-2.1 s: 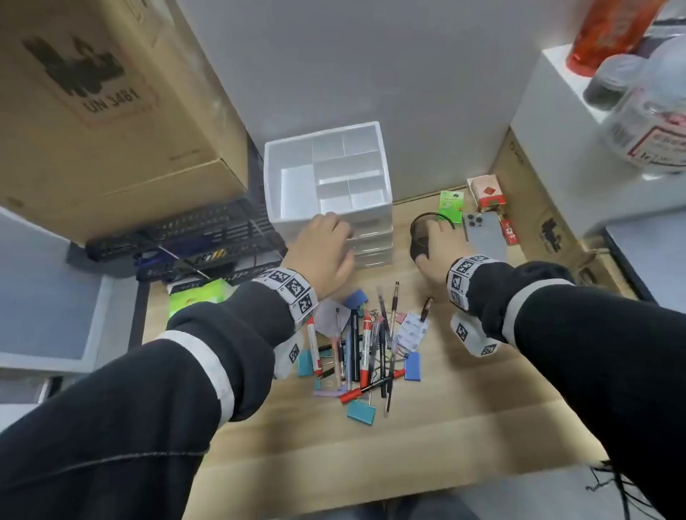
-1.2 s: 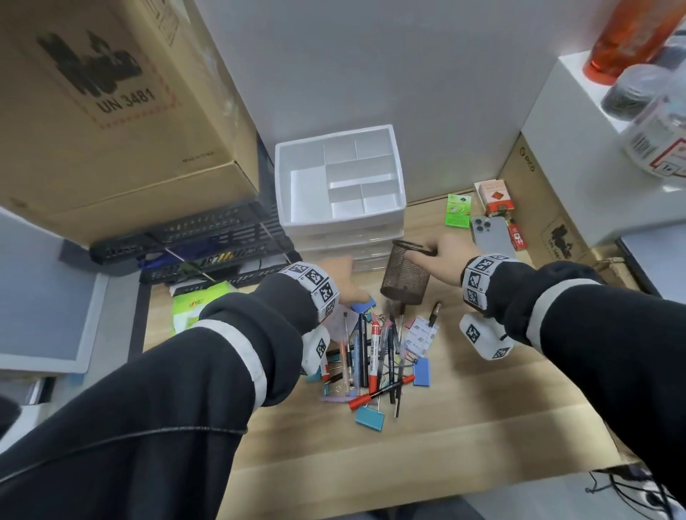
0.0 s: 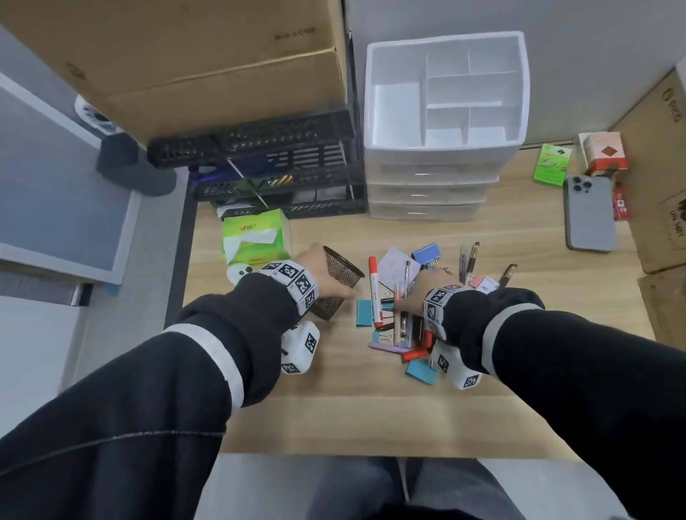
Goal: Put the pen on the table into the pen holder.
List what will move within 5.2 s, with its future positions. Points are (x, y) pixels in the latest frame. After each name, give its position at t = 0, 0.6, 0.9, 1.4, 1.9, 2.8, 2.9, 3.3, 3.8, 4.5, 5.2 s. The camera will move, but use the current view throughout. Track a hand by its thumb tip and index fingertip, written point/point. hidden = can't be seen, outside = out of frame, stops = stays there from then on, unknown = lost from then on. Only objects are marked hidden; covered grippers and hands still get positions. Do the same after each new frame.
black mesh pen holder: (337, 281) (328, 290) (331, 294) (351, 282) (374, 268) (328, 277) (320, 282) (322, 290) (348, 278) (348, 287) (349, 276)
bunch of markers and pens: (407, 306) (406, 286) (410, 285) (421, 250) (412, 235) (345, 270) (338, 277) (339, 285) (366, 274) (369, 283) (368, 270)
white marker with red cap: (375, 291) (375, 291) (375, 291) (375, 291) (375, 291) (375, 291) (374, 289) (365, 273) hidden hidden hidden
bunch of red-capped marker and black pens: hidden hidden hidden hidden hidden hidden hidden hidden (408, 287) (405, 306) (431, 267)
left hand: (357, 294)/(325, 264) (346, 307)/(318, 273) (347, 311)/(322, 277) (351, 314)/(345, 265) (386, 299)/(379, 247) (332, 310)/(327, 256) (323, 316)/(319, 261) (322, 321)/(323, 273) (349, 311)/(346, 261) (354, 322)/(348, 265) (353, 311)/(343, 257)
right hand: (403, 299)/(417, 300) (400, 301)/(438, 261) (405, 304)/(415, 289) (403, 251)/(415, 257) (382, 243)/(391, 243) (388, 272)/(389, 269) (376, 279)/(383, 275) (373, 290)/(381, 280) (424, 304)/(415, 289) (428, 316)/(417, 309) (438, 281)/(445, 284)

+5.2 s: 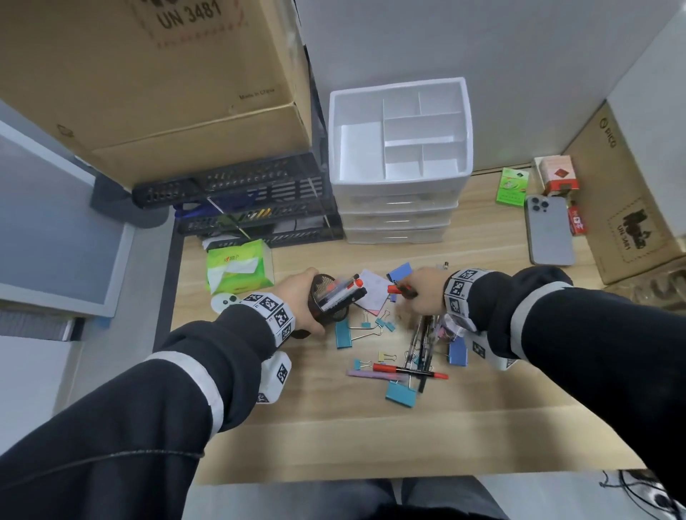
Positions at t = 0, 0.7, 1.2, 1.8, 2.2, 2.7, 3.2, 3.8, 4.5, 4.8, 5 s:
black mesh pen holder: (325, 301) (347, 300) (347, 286) (331, 300) (336, 320) (338, 305) (333, 312) (337, 307) (339, 305) (345, 307) (353, 307)
bunch of markers and pens: (342, 295) hidden hidden (349, 294) (354, 314) (357, 299) (353, 306) (357, 301) (357, 297) (366, 299) hidden
bunch of red-capped marker and black pens: (401, 289) (363, 248) (362, 255) (349, 277) (353, 297) (354, 281) (351, 289) (354, 283) (355, 279) hidden hidden
bunch of red and black pens: (416, 367) (416, 367) (416, 367) (416, 367) (403, 371) (415, 340) (412, 353) (413, 349) (419, 256) (383, 244) (365, 261)
left hand: (328, 335)/(319, 283) (360, 328)/(348, 278) (364, 314)/(348, 268) (340, 330)/(329, 279) (345, 350)/(337, 295) (346, 336)/(337, 285) (341, 342)/(332, 289) (345, 337)/(336, 287) (347, 335)/(335, 288) (353, 338)/(342, 290) (361, 335)/(350, 286)
right hand: (407, 303)/(414, 305) (346, 243)/(345, 251) (352, 246)/(348, 232) (413, 299)/(412, 300) (402, 368)/(398, 359) (409, 333)/(411, 330) (430, 356)/(403, 339) (423, 346)/(414, 342) (398, 231)/(394, 261) (370, 217)/(370, 236) (347, 239)/(353, 259)

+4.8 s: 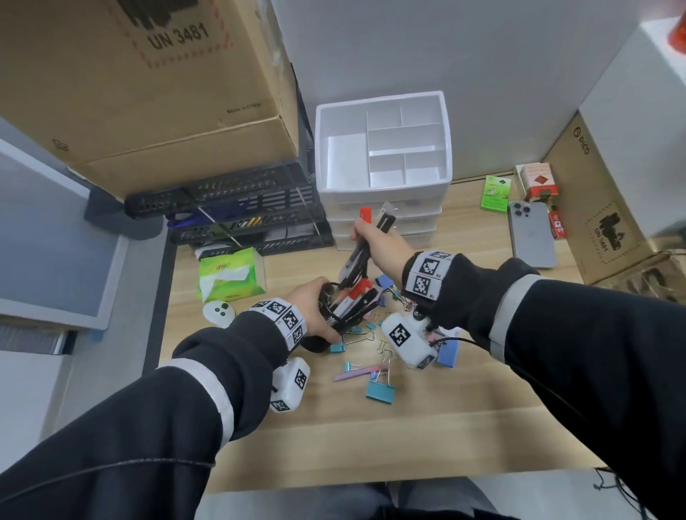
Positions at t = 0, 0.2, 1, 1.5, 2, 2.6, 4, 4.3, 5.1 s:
black mesh pen holder: (334, 311) (342, 311) (340, 308) (345, 320) (354, 317) (359, 313) (341, 309) (322, 316) (301, 329)
bunch of red and black pens: (366, 247) (348, 264) (348, 281) (355, 293) (365, 285) (371, 280) (348, 280) (326, 288) (298, 304)
bunch of clear and black gel pens: (427, 289) (427, 289) (427, 289) (427, 289) (430, 279) (427, 276) (408, 287) (374, 324) (353, 357)
left hand: (342, 341)/(332, 294) (350, 338)/(339, 291) (347, 338)/(337, 288) (353, 350)/(342, 299) (362, 344)/(354, 296) (366, 340)/(359, 293) (350, 338)/(340, 289) (333, 346)/(321, 296) (310, 359)/(301, 305)
right hand: (355, 223)/(356, 240) (333, 244)/(339, 263) (382, 251)/(380, 252) (447, 300)/(452, 302) (420, 296)/(436, 291) (420, 298)/(436, 289) (410, 294)/(414, 303) (385, 328)/(387, 330) (374, 364)/(368, 356)

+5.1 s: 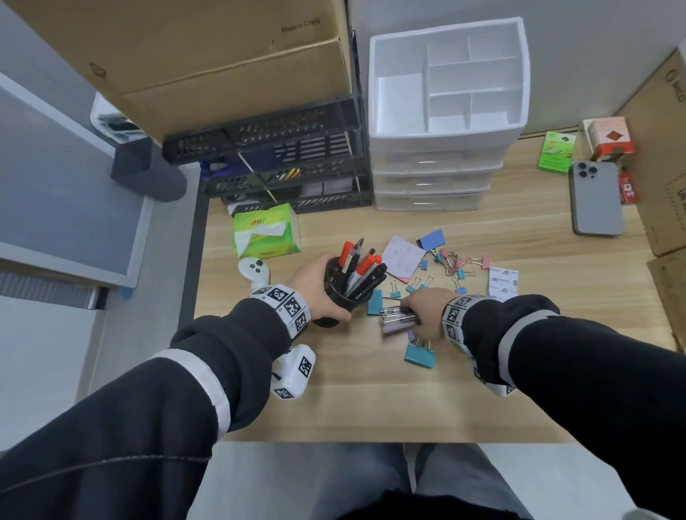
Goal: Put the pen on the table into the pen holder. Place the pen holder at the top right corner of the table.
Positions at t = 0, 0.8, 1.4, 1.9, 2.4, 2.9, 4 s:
black mesh pen holder: (343, 287) (370, 269) (383, 262) (384, 261) (383, 260) (411, 252) (496, 220)
bunch of red and black pens: (349, 256) (375, 236) hidden hidden hidden hidden hidden
bunch of clear and black gel pens: (399, 317) (429, 178) (403, 235) (398, 236) (403, 234) (435, 228) (517, 188)
purple pen: (399, 327) (435, 180) (403, 258) (407, 257) (411, 256) (439, 249) hidden
left hand: (353, 317)/(342, 263) (379, 301)/(364, 251) (396, 296)/(380, 247) (398, 292)/(380, 247) (398, 288)/(382, 244) (430, 279)/(414, 242) (429, 243)/(412, 213)
right hand: (415, 327)/(409, 320) (410, 167)/(405, 196) (395, 213)/(396, 213) (410, 212)/(398, 217) (486, 249)/(478, 239) (416, 280)/(413, 263) (486, 235)/(510, 197)

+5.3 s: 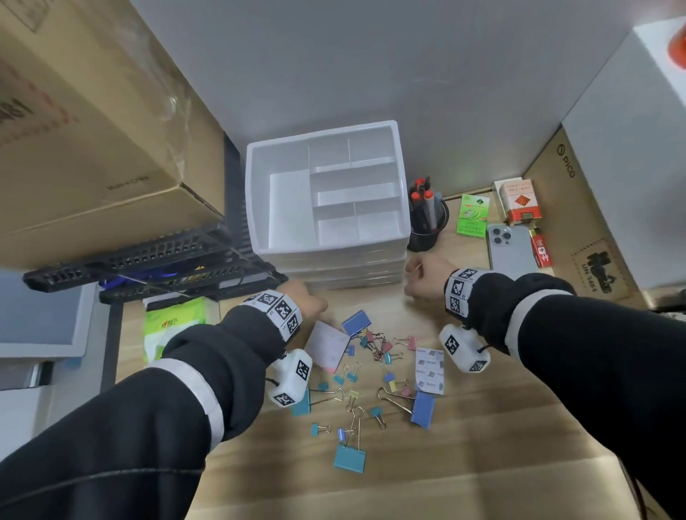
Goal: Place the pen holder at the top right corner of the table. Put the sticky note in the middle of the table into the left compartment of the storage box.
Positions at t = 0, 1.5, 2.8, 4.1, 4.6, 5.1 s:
pale pink sticky note pad: (327, 345) (334, 346) (325, 334) (268, 229) (290, 192) (287, 190)
white printed sticky note pack: (430, 370) (427, 370) (336, 335) (290, 234) (301, 191) (303, 195)
left hand: (320, 303)/(308, 308) (332, 370)/(322, 325) (310, 346)/(324, 340) (245, 223)/(261, 244) (272, 245)/(277, 261) (277, 234)/(284, 258)
right hand: (406, 288)/(407, 274) (416, 382)/(432, 351) (344, 330)/(350, 322) (275, 216)/(273, 214) (279, 172)/(282, 169) (303, 173)/(289, 162)

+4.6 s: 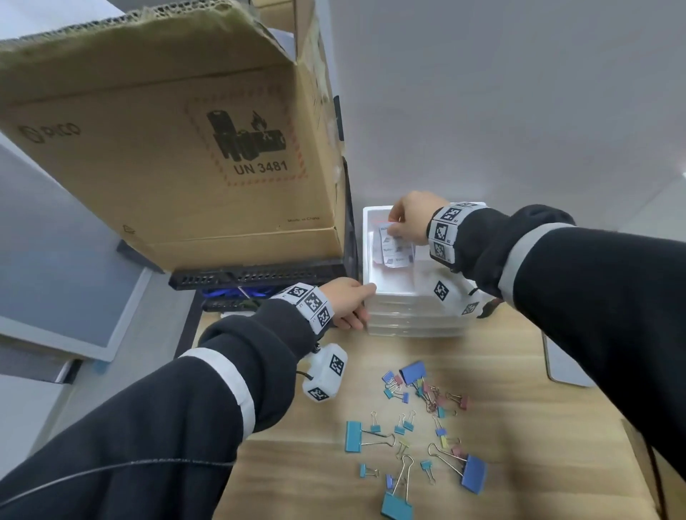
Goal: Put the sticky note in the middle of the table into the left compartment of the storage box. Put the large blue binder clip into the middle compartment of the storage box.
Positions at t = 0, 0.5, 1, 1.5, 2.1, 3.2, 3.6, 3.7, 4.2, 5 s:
large blue binder clip: (473, 474) (473, 474) (473, 474) (473, 474) (473, 474) (467, 444) hidden hidden hidden hidden
large blue binder clip: (413, 372) (413, 372) (413, 372) (413, 372) (413, 372) (413, 372) (411, 374) (411, 373) (413, 376) (431, 384)
large teal binder clip: (354, 436) (354, 436) (354, 436) (354, 436) (355, 438) (361, 417) (377, 433) (379, 439) (377, 444) (390, 460)
left hand: (373, 285)/(370, 299) (377, 277)/(372, 298) (374, 283)/(370, 301) (355, 331)/(344, 338) (360, 448)/(357, 414) (366, 446)/(354, 428) (387, 471)/(366, 456) (390, 477)/(370, 461) (390, 484)/(365, 466) (398, 505)/(382, 480)
right hand: (390, 229)/(390, 228) (404, 233)/(392, 223) (410, 260)/(400, 255) (389, 261)/(388, 259) (445, 452)/(456, 437) (450, 439)/(456, 436) (422, 391)/(425, 380) (411, 385)/(421, 368) (413, 378)/(424, 370) (430, 392)/(445, 381)

